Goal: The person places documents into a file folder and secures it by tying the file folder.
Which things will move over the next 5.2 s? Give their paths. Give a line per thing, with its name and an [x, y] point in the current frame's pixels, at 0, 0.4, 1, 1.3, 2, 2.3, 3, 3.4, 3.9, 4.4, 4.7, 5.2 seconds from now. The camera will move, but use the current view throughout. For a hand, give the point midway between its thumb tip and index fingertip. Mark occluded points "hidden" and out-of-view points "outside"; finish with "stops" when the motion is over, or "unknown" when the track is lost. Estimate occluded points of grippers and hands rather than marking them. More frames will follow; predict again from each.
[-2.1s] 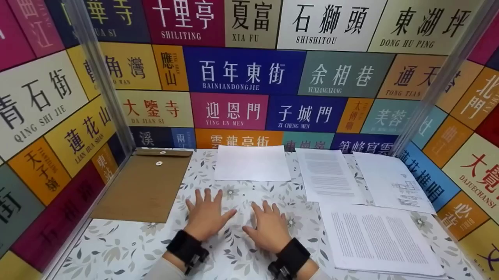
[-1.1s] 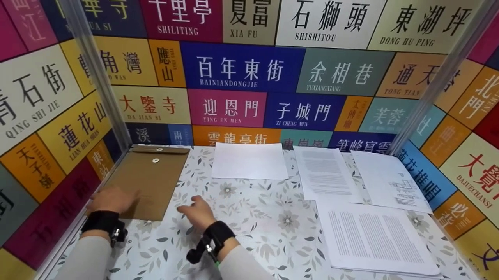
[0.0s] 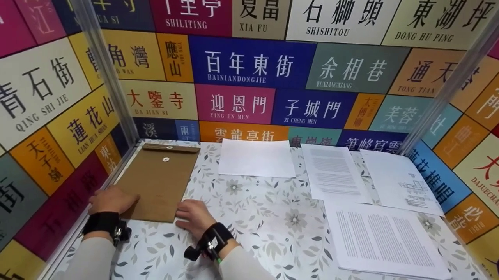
brown string-tie file folder: [155, 182] [160, 183] [182, 171] [205, 175] [227, 191] [236, 205] [226, 213] [226, 214] [200, 215] [192, 216] [191, 216] [189, 213]
left hand: [131, 190] [124, 185] [144, 170] [168, 169] [188, 175] [198, 182] [191, 183] [180, 176] [205, 196] [218, 214] stops
right hand: [183, 202] [181, 205] [191, 203] [204, 213] [286, 175] [302, 172] [276, 194] [273, 200] [254, 214] [247, 216] [235, 216] [246, 213]

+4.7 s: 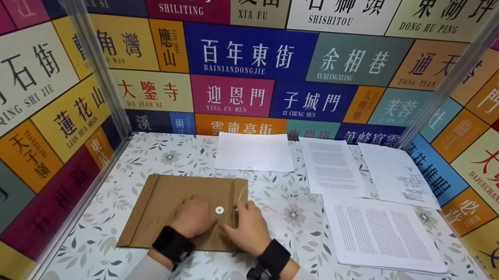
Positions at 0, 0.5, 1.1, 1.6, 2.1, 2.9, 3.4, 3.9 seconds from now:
brown string-tie file folder: [189, 212] [187, 209] [184, 208] [183, 204] [183, 204] [187, 191] [183, 186] [183, 191]
left hand: [217, 208] [215, 207] [213, 204] [231, 212] [233, 217] [219, 193] [213, 184] [220, 199]
right hand: [234, 212] [244, 209] [252, 224] [247, 225] [246, 225] [241, 216] [239, 212] [239, 216]

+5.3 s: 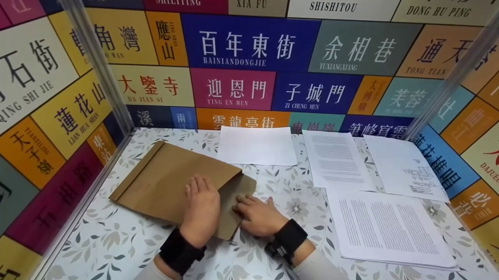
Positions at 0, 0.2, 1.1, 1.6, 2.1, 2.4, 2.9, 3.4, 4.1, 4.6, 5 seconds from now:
brown string-tie file folder: [178, 184] [178, 187] [181, 192] stops
thick stack of printed documents: [388, 226] [388, 226] [388, 226] [388, 226] [388, 226] [388, 226] [385, 226] [379, 227] [371, 228] [368, 228] [365, 226]
left hand: [211, 180] [214, 182] [231, 198] [246, 193] [310, 202] [335, 215] [350, 224] [350, 224] [338, 217] [331, 211] [327, 211]
right hand: [242, 209] [243, 210] [251, 200] [280, 179] [364, 175] [408, 192] [421, 212] [417, 212] [418, 210] [414, 216] [414, 215]

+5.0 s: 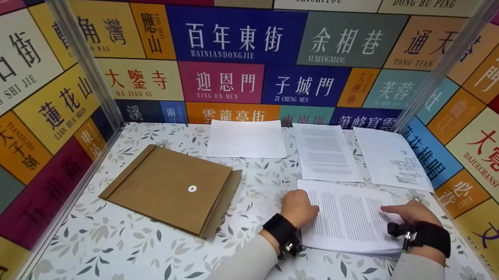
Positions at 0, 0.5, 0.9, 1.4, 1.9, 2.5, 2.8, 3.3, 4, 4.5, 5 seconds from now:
thick stack of printed documents: [351, 215] [353, 217] [354, 216] [357, 207] [346, 168] [285, 149] [276, 150] [266, 154] [265, 177] [273, 215] [271, 215]
left hand: [315, 202] [314, 203] [314, 201] [310, 194] [274, 157] [261, 158] [257, 158] [247, 153] [249, 158] [263, 190] [258, 189]
right hand: [398, 204] [392, 204] [392, 197] [395, 189] [390, 156] [327, 155] [316, 162] [304, 166] [341, 148] [315, 166] [315, 172]

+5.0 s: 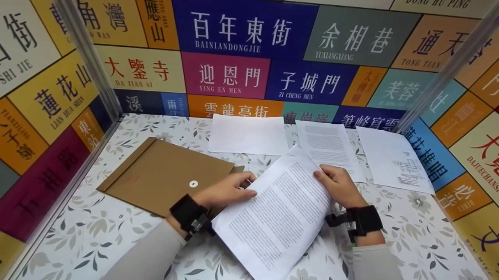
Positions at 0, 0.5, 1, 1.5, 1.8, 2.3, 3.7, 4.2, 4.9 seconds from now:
brown string-tie file folder: [169, 181] [169, 181] [169, 181] [169, 181] [169, 181] [169, 176] [172, 177] [174, 178] [191, 184]
thick stack of printed documents: [275, 214] [283, 194] [291, 168] [285, 190] [281, 199] [278, 190] [250, 184] [244, 191] [255, 196]
left hand: [261, 187] [227, 164] [222, 188] [214, 193] [215, 189] [216, 178] [222, 174] [226, 177] [242, 185]
right hand: [319, 171] [334, 160] [342, 155] [330, 160] [325, 164] [324, 163] [294, 173] [289, 185] [276, 188]

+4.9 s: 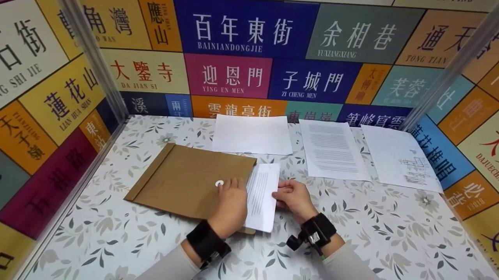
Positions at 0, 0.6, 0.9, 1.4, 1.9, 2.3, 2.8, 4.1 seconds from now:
thick stack of printed documents: [258, 195] [256, 191] [253, 184] hidden hidden hidden hidden hidden
left hand: [245, 184] [248, 183] [247, 182] [248, 186] [245, 180] [239, 175] [248, 176] [294, 169]
right hand: [279, 187] [265, 185] [258, 185] [259, 184] [284, 172] [276, 177] [279, 176] [352, 164]

